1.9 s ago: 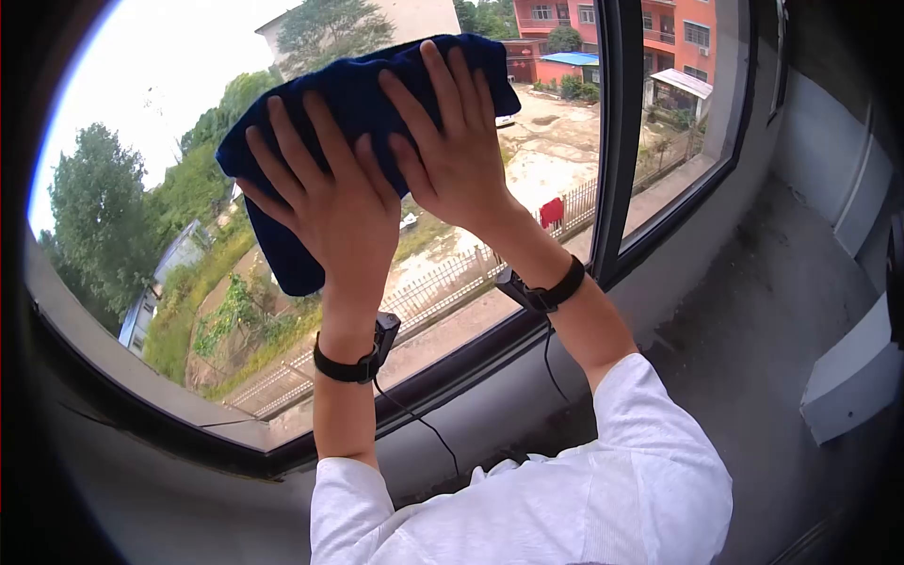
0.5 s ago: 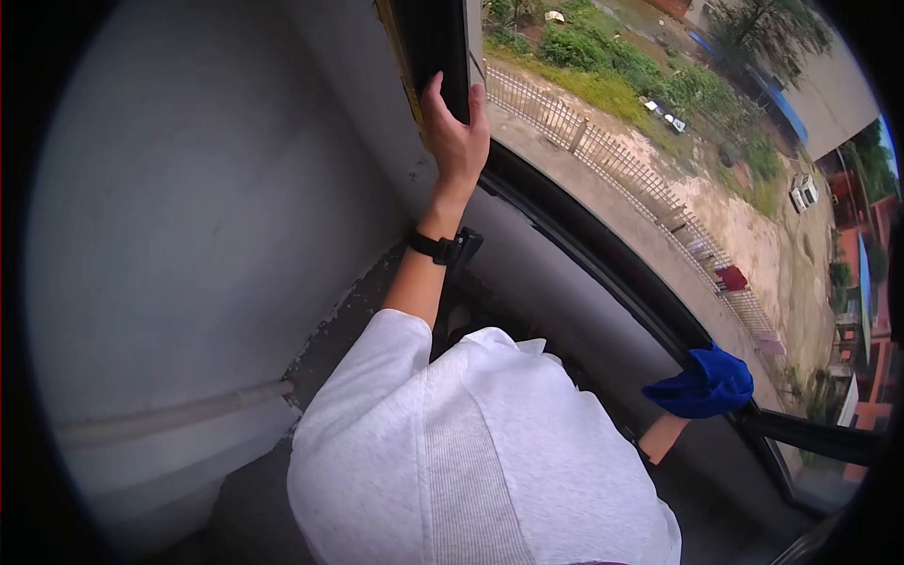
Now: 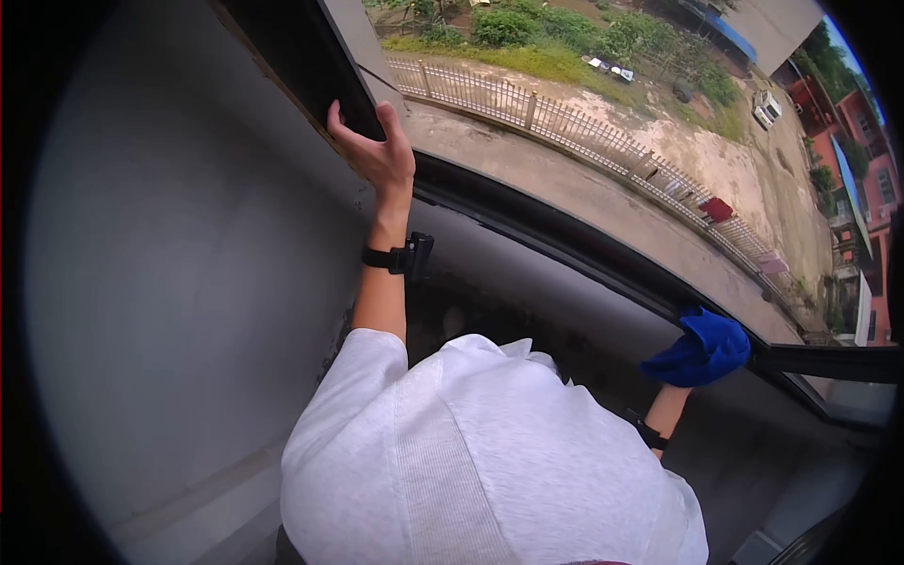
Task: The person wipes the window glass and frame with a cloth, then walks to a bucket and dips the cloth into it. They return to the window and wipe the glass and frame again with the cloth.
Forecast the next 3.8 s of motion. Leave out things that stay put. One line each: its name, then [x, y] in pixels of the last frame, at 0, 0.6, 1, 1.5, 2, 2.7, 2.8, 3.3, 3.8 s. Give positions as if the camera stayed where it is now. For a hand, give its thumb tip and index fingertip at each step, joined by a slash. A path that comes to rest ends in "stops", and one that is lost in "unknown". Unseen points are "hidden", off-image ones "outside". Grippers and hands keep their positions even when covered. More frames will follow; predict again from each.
blue cloth: [699, 349] [677, 392] [665, 408] [638, 446] [572, 476] [541, 449] [550, 445] [493, 421] [453, 456]
black-framed sliding window pane: [636, 155] [640, 169] [722, 252] [756, 317] [750, 349] hidden hidden hidden hidden
left hand: [386, 102]/[337, 102] [430, 126]/[417, 119] [639, 248]/[622, 200] [720, 341]/[740, 277] [762, 353]/[775, 311] [642, 364]/[656, 352] [593, 359]/[603, 345] [508, 335]/[515, 321] [506, 375]/[504, 365]
right hand: [726, 351]/[720, 327] [695, 390]/[691, 373] [684, 405]/[677, 388] [657, 445]/[653, 431] [589, 473]/[589, 468] [540, 459]/[533, 466] [541, 451]/[533, 459] [499, 429]/[492, 438] [453, 463]/[445, 467]

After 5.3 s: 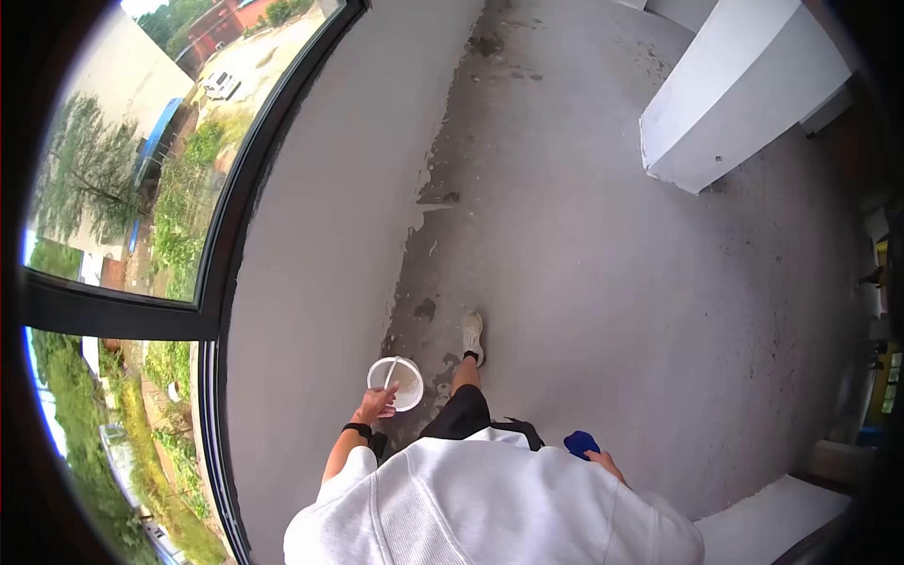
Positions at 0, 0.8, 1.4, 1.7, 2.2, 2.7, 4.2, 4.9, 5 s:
blue cloth: [582, 445] [637, 192] [589, 10] [609, 40] outside outside outside outside outside
small white bucket: [395, 384] [423, 173] [481, 13] outside outside outside stops
left hand: [397, 386]/[394, 401] [431, 152]/[420, 176] outside/[482, 8] outside outside outside outside outside outside
right hand: [583, 445]/[595, 447] [642, 178]/[634, 185] [599, 6]/[597, 12] [613, 34]/[610, 37] outside/[595, 2] outside outside outside outside

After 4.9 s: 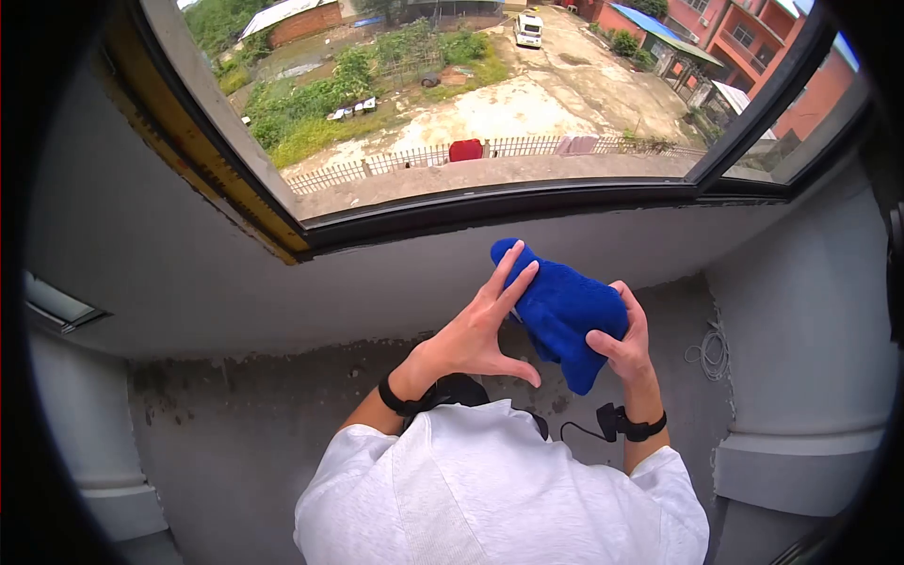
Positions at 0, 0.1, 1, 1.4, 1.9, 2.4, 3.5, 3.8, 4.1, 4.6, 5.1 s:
blue cloth: [562, 312] [565, 286] [655, 41] [728, 112] [556, 28] [325, 109] [577, 128] [341, 190] [393, 187] [673, 172] [755, 62]
left hand: [538, 381]/[537, 262] [558, 364]/[542, 228] [680, 64]/[657, 11] [739, 146]/[753, 135] [580, 57]/[572, 13] [290, 131]/[242, 106] [591, 138]/[592, 104] [329, 196]/[297, 181] [401, 184]/[369, 164] [690, 182]/[706, 165] [777, 96]/[789, 80]
right hand: [583, 336]/[598, 299] [564, 304]/[588, 263] [682, 80]/[695, 62] [732, 121]/[736, 118] [603, 78]/[608, 16] [280, 176]/[278, 92] [579, 170]/[597, 110] [335, 248]/[327, 186] [399, 241]/[389, 185] [689, 200]/[705, 170] [771, 88]/[791, 81]

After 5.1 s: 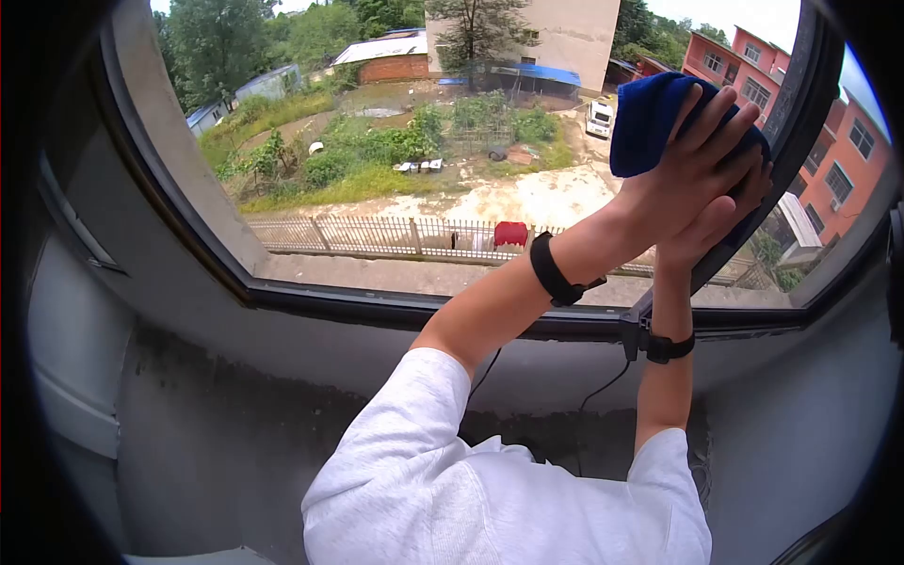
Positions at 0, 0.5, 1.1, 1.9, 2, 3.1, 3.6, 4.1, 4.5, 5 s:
blue cloth: [681, 138] [193, 148] [226, 124] [633, 65] [381, 15] outside outside [191, 99] outside [688, 202]
left hand: [726, 192]/[752, 158] [212, 132]/[189, 98] [235, 122]/[198, 93] [668, 107]/[701, 48] [450, 22]/outside [727, 29]/outside outside [201, 109]/[173, 88] [679, 0]/outside [680, 219]/[699, 185]
right hand: [698, 179]/[755, 158] [168, 179]/[181, 106] [175, 191]/[196, 106] [648, 91]/[725, 58] [367, 36]/outside [720, 28]/[769, 1] outside [134, 169]/[140, 101] outside [677, 235]/[704, 187]

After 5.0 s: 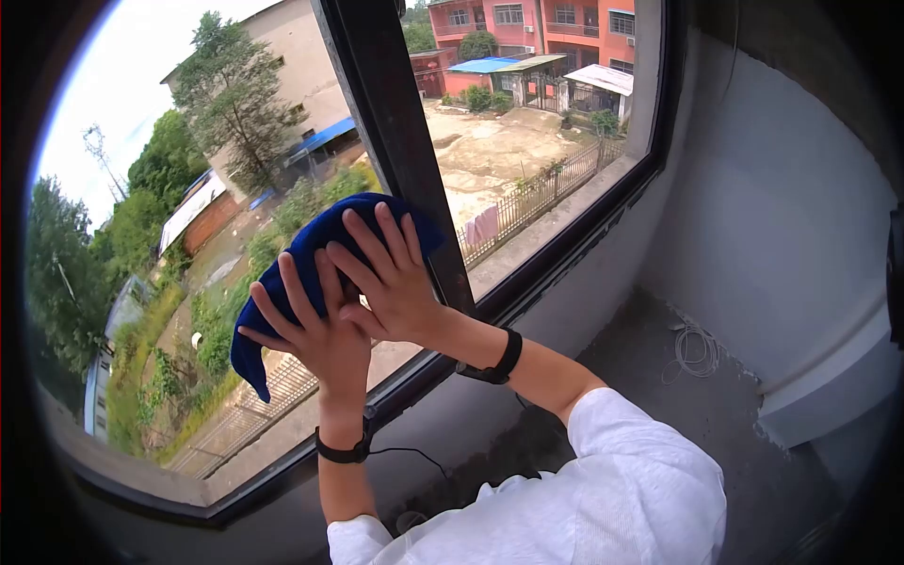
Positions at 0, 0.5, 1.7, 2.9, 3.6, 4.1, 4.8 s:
blue cloth: [328, 271] [411, 380] [518, 123] [644, 79] [484, 159] [607, 102] [626, 120]
left hand: [346, 282]/[324, 247] [408, 390]/[415, 368] [521, 134]/[481, 102] [659, 89]/[660, 68] [478, 179]/[435, 165] [609, 111]/[596, 91] [636, 130]/[638, 116]
right hand: [338, 313]/[329, 243] [427, 380]/[417, 364] [517, 151]/[506, 117] [638, 73]/[648, 61] [512, 232]/[464, 162] [624, 142]/[615, 94] [655, 137]/[637, 101]

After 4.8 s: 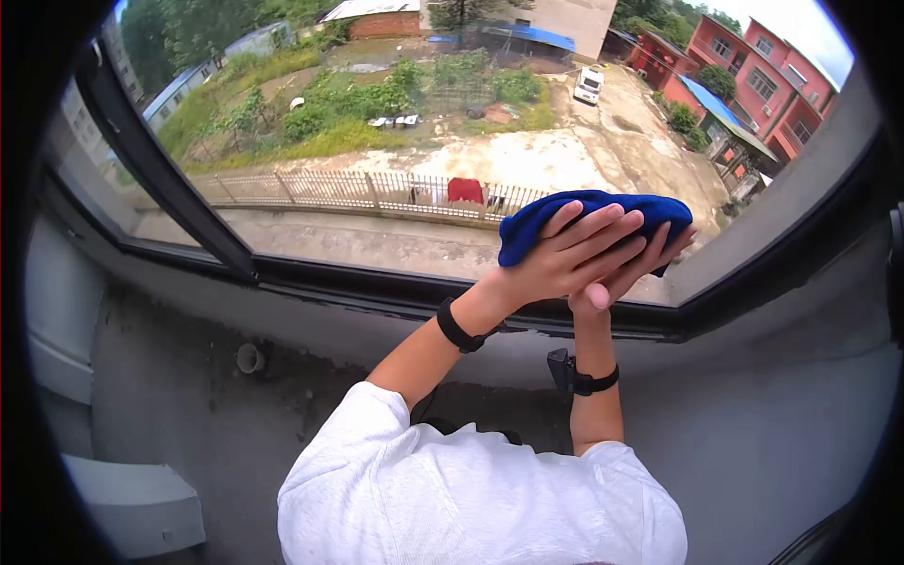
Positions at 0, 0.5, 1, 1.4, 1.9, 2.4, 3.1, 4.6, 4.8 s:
blue cloth: [596, 227] [235, 226] [476, 210] [681, 288] [324, 250] [317, 210] [759, 173] [817, 194] [794, 174]
left hand: [607, 262]/[637, 242] [229, 248]/[220, 228] [515, 253]/[511, 216] [691, 319]/[702, 303] [318, 263]/[314, 248] [310, 224]/[292, 210] [781, 230]/[805, 205] [808, 233]/[835, 208] [769, 215]/[814, 195]
right hand: [593, 307]/[667, 219] [221, 252]/[217, 215] [505, 248]/[542, 185] [685, 294]/[718, 285] [315, 287]/[328, 246] [301, 262]/[301, 217] [790, 223]/[815, 191] [845, 263]/[860, 209] [832, 233]/[844, 168]

